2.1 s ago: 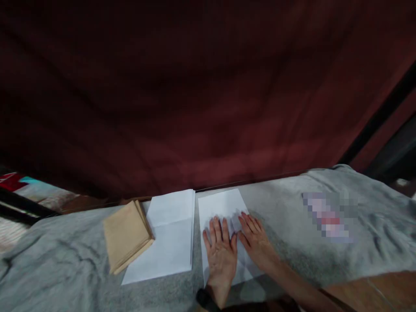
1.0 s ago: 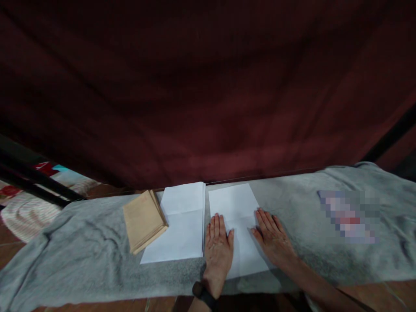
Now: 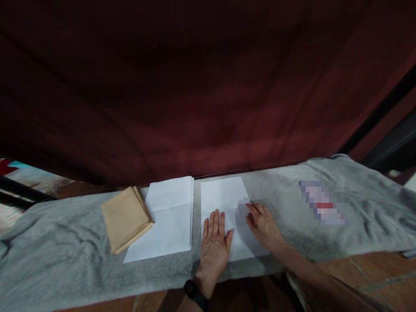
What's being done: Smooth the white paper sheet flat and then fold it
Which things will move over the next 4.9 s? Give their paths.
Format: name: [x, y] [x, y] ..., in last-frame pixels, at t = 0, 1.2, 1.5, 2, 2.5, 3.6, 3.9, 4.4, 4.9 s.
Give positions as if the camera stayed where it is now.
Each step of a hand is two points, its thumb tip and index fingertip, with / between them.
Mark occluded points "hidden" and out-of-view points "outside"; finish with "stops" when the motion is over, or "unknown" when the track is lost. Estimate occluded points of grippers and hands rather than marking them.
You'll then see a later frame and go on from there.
left hand: [229, 232]/[223, 214] [238, 237]/[231, 218] [237, 236]/[231, 218] [236, 237]/[231, 218] [231, 237]/[227, 218] [224, 236]/[228, 217] [219, 237]/[224, 219] [218, 234]/[213, 216] [237, 243]/[238, 221]
right hand: [249, 216]/[244, 205] [244, 233]/[243, 213] [249, 226]/[251, 206] [238, 240]/[235, 220] [239, 238]/[239, 216] [234, 233]/[229, 217] [237, 232]/[235, 214] [243, 225]/[247, 207] [237, 238]/[234, 217]

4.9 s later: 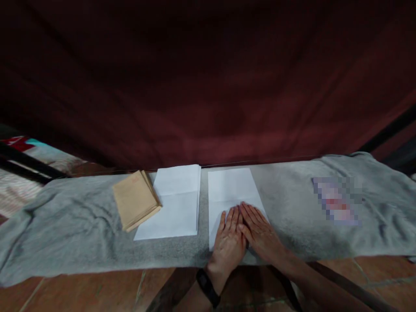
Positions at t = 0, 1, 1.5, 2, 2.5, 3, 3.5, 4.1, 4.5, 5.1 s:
left hand: [241, 232]/[244, 212] [229, 224]/[224, 206] [228, 225]/[225, 207] [227, 224]/[221, 206] [228, 222]/[220, 206] [237, 221]/[238, 203] [229, 220]/[222, 204] [233, 224]/[234, 207] [222, 224]/[219, 207] [231, 227]/[234, 209]
right hand: [242, 227]/[240, 207] [252, 219]/[254, 201] [244, 227]/[248, 208] [246, 223]/[251, 204] [245, 223]/[250, 204] [235, 217]/[233, 201] [249, 218]/[252, 201] [239, 228]/[237, 210] [249, 223]/[253, 204] [240, 228]/[237, 209]

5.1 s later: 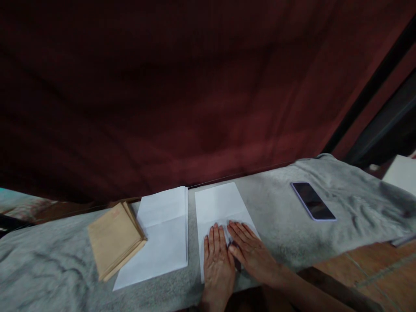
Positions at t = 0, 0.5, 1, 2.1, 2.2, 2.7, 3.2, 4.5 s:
single white paper sheet: [224, 223] [224, 223] [224, 223] [224, 223] [224, 223] [224, 223] [224, 223] [237, 238]
left hand: [224, 249]/[224, 229] [213, 246]/[206, 228] [221, 218]/[222, 203] [222, 230]/[222, 213] [223, 234]/[223, 216] [210, 239]/[203, 225] [206, 236]/[202, 225] [215, 247]/[218, 236]
right hand: [233, 248]/[228, 228] [243, 235]/[242, 216] [226, 217]/[222, 204] [232, 224]/[230, 209] [230, 231]/[226, 215] [248, 224]/[246, 210] [250, 225]/[246, 212] [225, 231]/[220, 217]

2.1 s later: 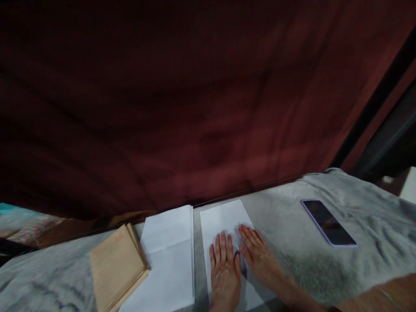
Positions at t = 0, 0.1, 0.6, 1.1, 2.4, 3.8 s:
single white paper sheet: [231, 250] [231, 250] [231, 250] [231, 250] [249, 270] [238, 238]
left hand: [231, 256]/[230, 236] [232, 260]/[231, 239] [218, 267]/[210, 250] [214, 263]/[209, 249] [225, 277]/[227, 263] [222, 266]/[219, 270]
right hand: [242, 249]/[238, 231] [240, 257]/[235, 239] [259, 248]/[255, 232] [261, 250]/[256, 234] [235, 258]/[229, 241] [264, 238]/[262, 244]

